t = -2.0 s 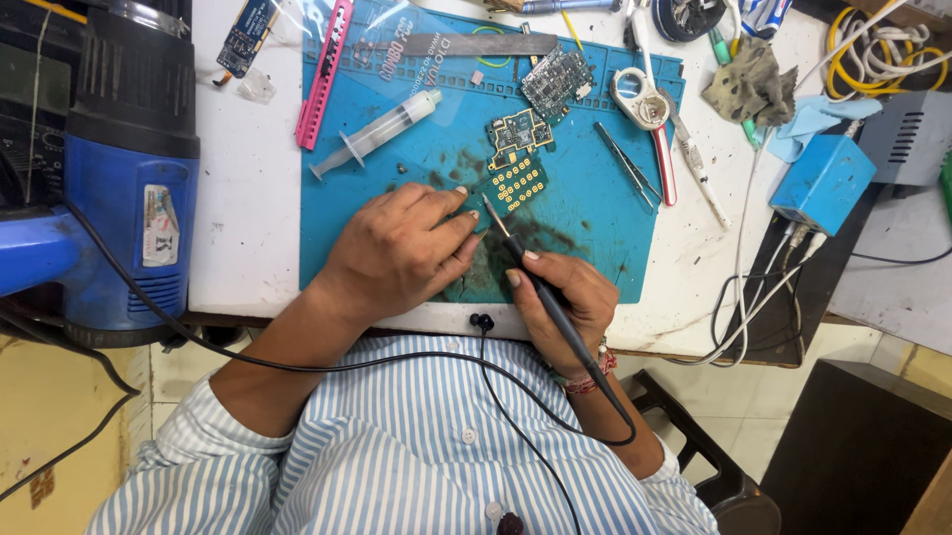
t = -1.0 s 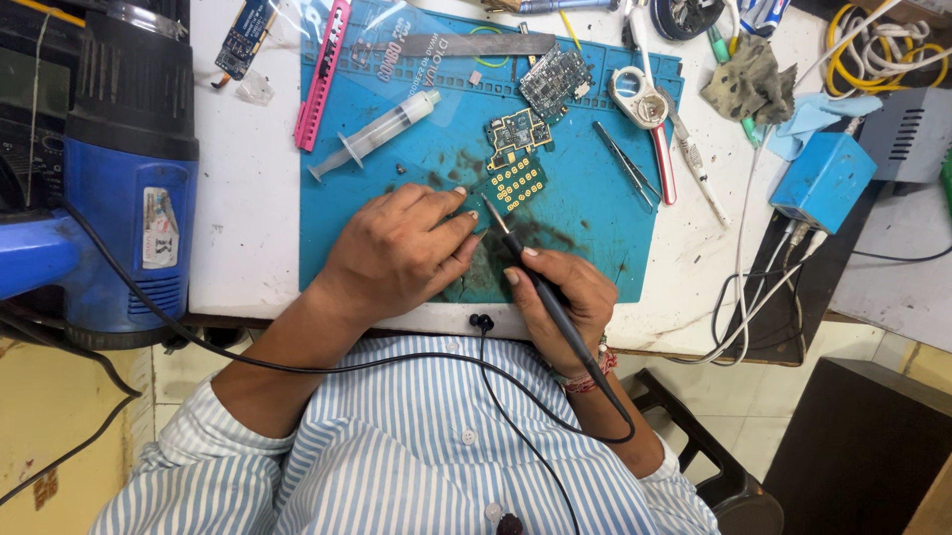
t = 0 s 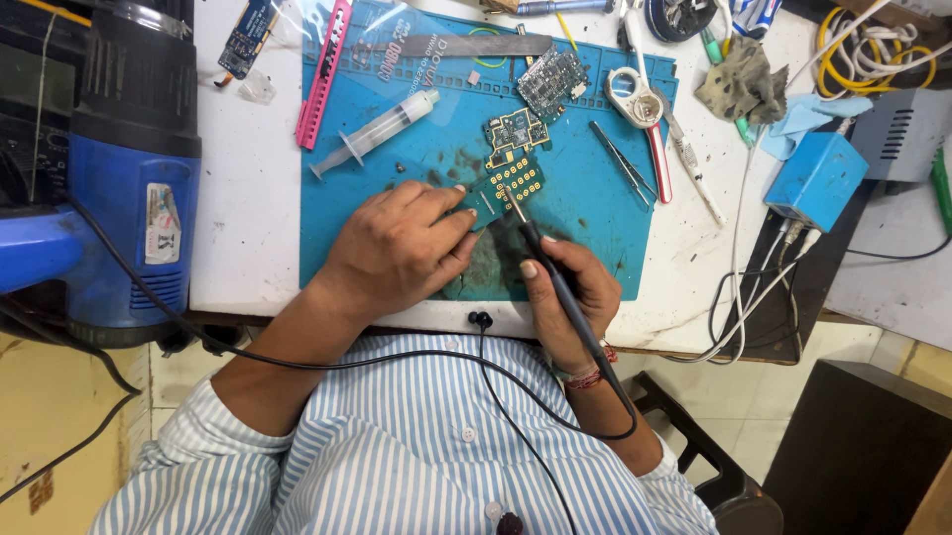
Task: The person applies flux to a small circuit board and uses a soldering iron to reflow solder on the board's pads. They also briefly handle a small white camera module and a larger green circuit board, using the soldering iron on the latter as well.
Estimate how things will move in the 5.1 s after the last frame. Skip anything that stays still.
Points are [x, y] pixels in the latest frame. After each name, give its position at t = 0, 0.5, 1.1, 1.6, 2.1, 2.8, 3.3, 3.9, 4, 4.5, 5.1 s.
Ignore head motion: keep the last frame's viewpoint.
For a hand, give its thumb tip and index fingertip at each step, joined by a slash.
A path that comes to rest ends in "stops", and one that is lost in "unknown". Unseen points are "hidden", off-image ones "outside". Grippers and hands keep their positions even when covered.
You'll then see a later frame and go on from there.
black soldering iron: [564, 294] [563, 306] [559, 320] [556, 319] [554, 323] [552, 313] [552, 312] [552, 311] [548, 313] [551, 307] [548, 304]
left hand: [471, 242]/[469, 214] [473, 240]/[469, 195] [470, 250]/[476, 228] stops
right hand: [528, 261]/[545, 240] [535, 276]/[545, 260] [533, 292]/[545, 281] [530, 291]/[543, 283] [527, 289]/[540, 281] [526, 286]/[539, 275] [527, 289]/[539, 278] [525, 287]/[537, 277] [524, 287]/[537, 276] [522, 283]/[536, 271] [517, 281]/[531, 267]

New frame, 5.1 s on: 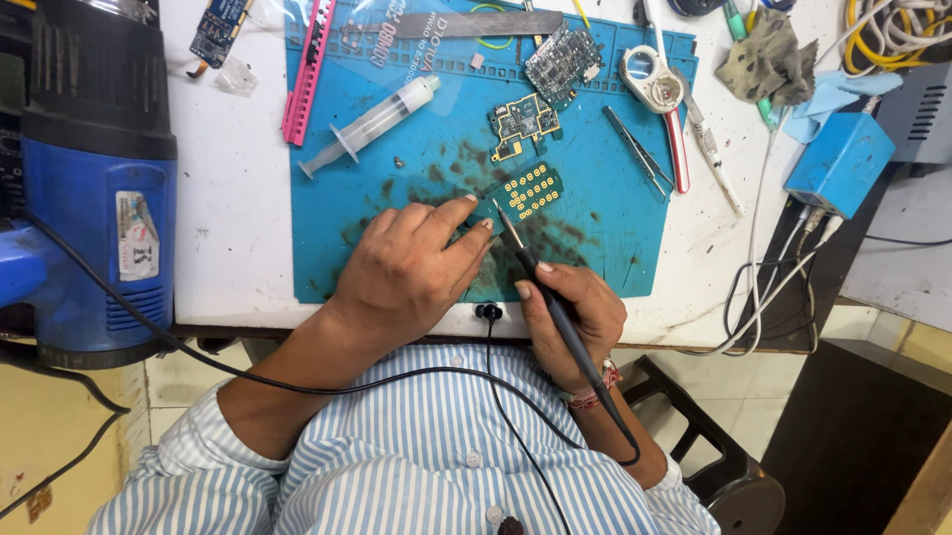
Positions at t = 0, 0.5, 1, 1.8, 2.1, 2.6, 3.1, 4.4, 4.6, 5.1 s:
black soldering iron: [556, 309] [554, 307] [553, 308] [586, 322] [581, 311] [572, 309] [570, 310] [571, 316] [572, 316] [571, 306]
left hand: [483, 249]/[482, 223] [482, 250]/[483, 224] [483, 250]/[483, 222] [457, 251]/[472, 213] [451, 238]/[471, 195] [453, 238]/[473, 192] stops
right hand: [524, 284]/[539, 270] [518, 283]/[536, 266] [514, 285]/[534, 262] [550, 287]/[562, 266] [540, 274]/[555, 256] [531, 276]/[546, 259] [530, 278]/[542, 261] [526, 281]/[536, 267] [527, 281]/[539, 266] [532, 276]/[545, 258]

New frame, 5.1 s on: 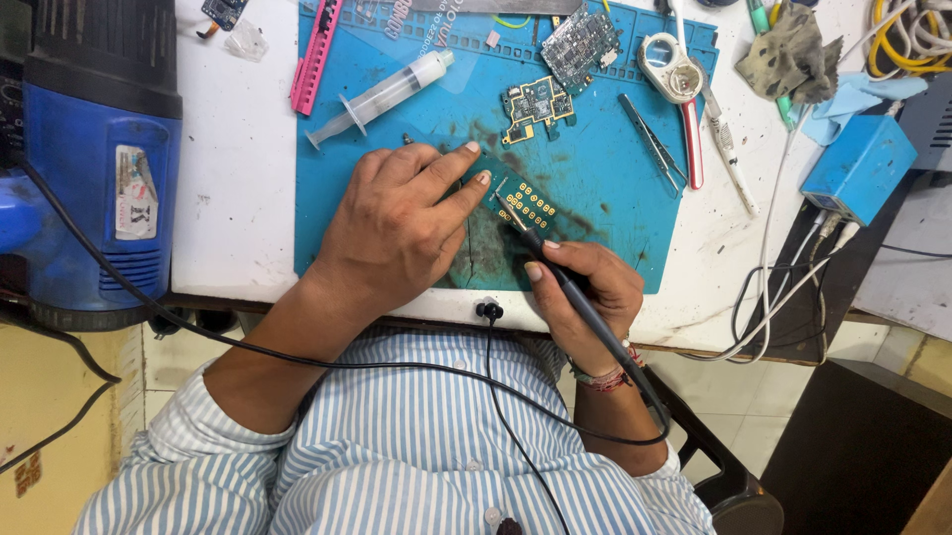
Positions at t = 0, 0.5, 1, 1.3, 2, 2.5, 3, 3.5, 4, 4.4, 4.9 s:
black soldering iron: [576, 296] [578, 295] [583, 299] [583, 297] [592, 286] [595, 292] [568, 320] [568, 314] [566, 315] [580, 303] [583, 314]
right hand: [536, 263]/[551, 245] [540, 261]/[554, 242] [542, 262]/[556, 245] [541, 264]/[554, 247] [555, 253]/[571, 228] [562, 256]/[578, 234] [539, 283]/[556, 272] [537, 278]/[550, 268] [536, 280]/[550, 270] [549, 270]/[564, 253] [549, 276]/[563, 255]

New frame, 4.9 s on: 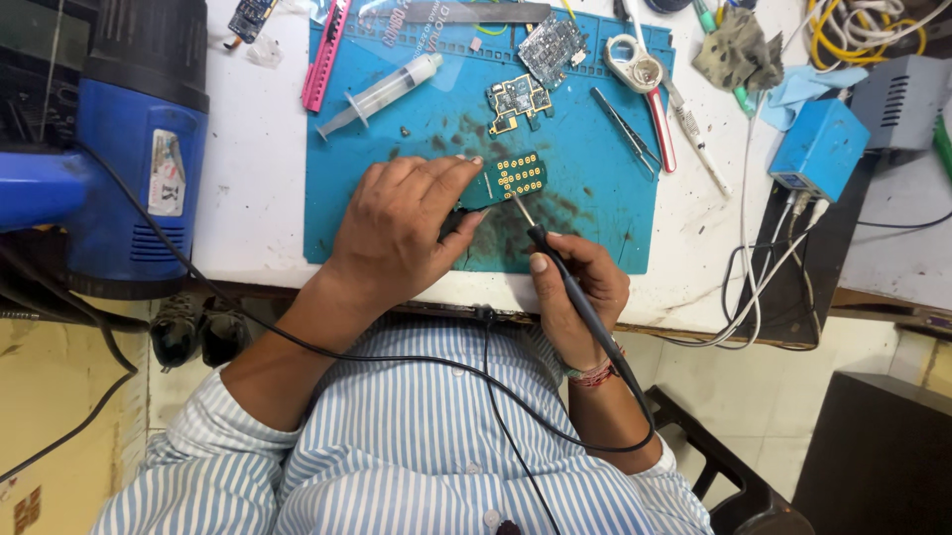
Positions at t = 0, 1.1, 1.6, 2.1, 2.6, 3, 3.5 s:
black soldering iron: [574, 290] [596, 292] [623, 181] [650, 190] [618, 186] [604, 188] [604, 193]
flux syringe: [382, 94] [432, 168] [426, 180] [431, 178] stops
metal tweezers: [625, 128] [625, 128] [606, 116] [610, 167] [575, 149] [566, 150] [565, 151]
left hand: [476, 219]/[477, 160] [438, 179]/[429, 144] [432, 195]/[422, 157] [432, 197]/[427, 154] [435, 201]/[436, 160] stops
right hand: [541, 257]/[552, 237] [563, 253]/[568, 228] [621, 142]/[627, 128] [613, 173]/[655, 151] [587, 159]/[625, 124] [577, 157]/[606, 124] [580, 157]/[606, 129]

